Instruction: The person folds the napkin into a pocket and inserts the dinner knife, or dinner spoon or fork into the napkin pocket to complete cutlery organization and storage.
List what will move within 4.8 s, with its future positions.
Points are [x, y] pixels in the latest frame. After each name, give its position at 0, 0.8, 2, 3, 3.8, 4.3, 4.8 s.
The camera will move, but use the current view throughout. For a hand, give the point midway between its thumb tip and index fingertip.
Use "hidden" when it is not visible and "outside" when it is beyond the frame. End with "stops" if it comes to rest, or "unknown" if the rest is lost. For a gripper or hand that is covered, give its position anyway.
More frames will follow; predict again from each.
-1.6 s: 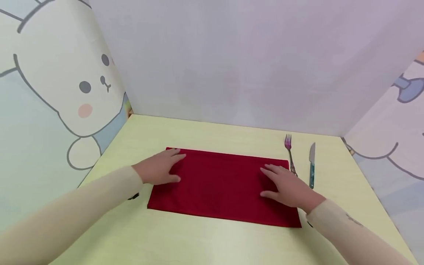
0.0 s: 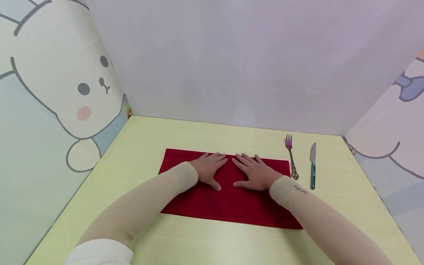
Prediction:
left hand: [225, 177] [221, 178] [178, 167] [188, 174] [206, 203] unknown
right hand: [234, 174] [254, 174] [259, 175] [260, 174] [257, 198] [259, 200] [280, 216]

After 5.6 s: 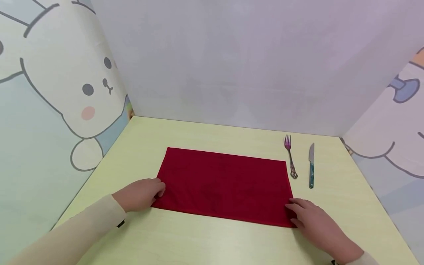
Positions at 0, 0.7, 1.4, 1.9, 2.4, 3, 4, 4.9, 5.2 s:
red cloth napkin: [225, 186] [225, 186] [225, 186] [225, 186] [207, 174] [207, 174] [209, 172] [209, 172] [253, 188]
left hand: [155, 204] [189, 178] [271, 162] [278, 163] [278, 163] [277, 163] [284, 164] [293, 160] [295, 149]
right hand: [290, 219] [293, 211] [297, 204] [297, 211] [294, 216] [295, 203] [289, 204] [292, 204] [297, 197]

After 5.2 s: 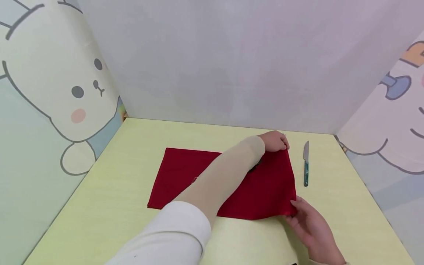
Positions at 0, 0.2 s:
red cloth napkin: [245, 190] [237, 184]

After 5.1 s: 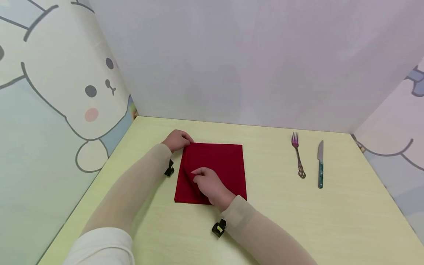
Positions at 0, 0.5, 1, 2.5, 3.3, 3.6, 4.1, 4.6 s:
red cloth napkin: [215, 164] [209, 167] [209, 167] [206, 175] [209, 178] stops
right hand: [192, 177] [183, 182] [182, 179] [168, 207] [173, 210] stops

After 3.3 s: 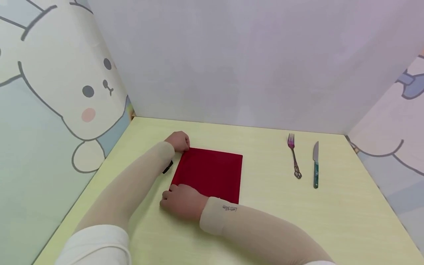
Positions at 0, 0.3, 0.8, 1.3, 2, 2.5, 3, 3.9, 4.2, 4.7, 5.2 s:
left hand: [186, 150] [186, 150] [186, 150] [186, 150] [185, 149] [185, 149] [188, 147] [201, 166] [205, 167] [219, 172] unknown
right hand: [170, 210] [169, 210] [168, 209] [171, 209] [175, 214] [178, 218] [177, 213] [222, 175] [223, 176] [223, 176] [230, 169]

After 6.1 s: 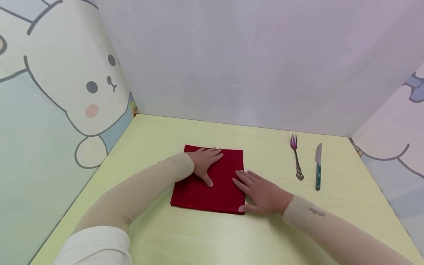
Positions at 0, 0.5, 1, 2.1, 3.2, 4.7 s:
red cloth napkin: [211, 183] [211, 183] [211, 183] [211, 183] [209, 178] [220, 179]
right hand: [236, 197] [236, 220] [235, 198] [230, 191] [223, 212] [249, 194]

